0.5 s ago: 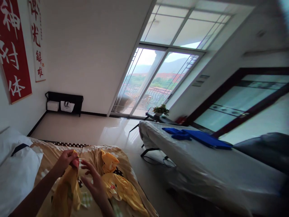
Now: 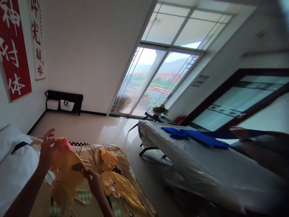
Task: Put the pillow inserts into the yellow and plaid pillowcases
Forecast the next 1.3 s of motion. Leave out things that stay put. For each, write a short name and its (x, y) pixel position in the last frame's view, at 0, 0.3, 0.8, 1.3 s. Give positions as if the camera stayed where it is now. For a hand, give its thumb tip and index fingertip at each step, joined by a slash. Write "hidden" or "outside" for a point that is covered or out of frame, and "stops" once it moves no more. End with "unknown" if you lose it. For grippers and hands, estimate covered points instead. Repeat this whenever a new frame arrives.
yellow pillowcase with carrot print: (67, 173) (80, 171) (79, 174) (79, 181)
left hand: (61, 139)/(61, 141) (48, 136)/(50, 139) (42, 142)/(44, 144) (30, 155)/(35, 147)
right hand: (86, 168)/(85, 173) (109, 158)/(106, 158) (110, 158)/(115, 164) (108, 158)/(110, 164)

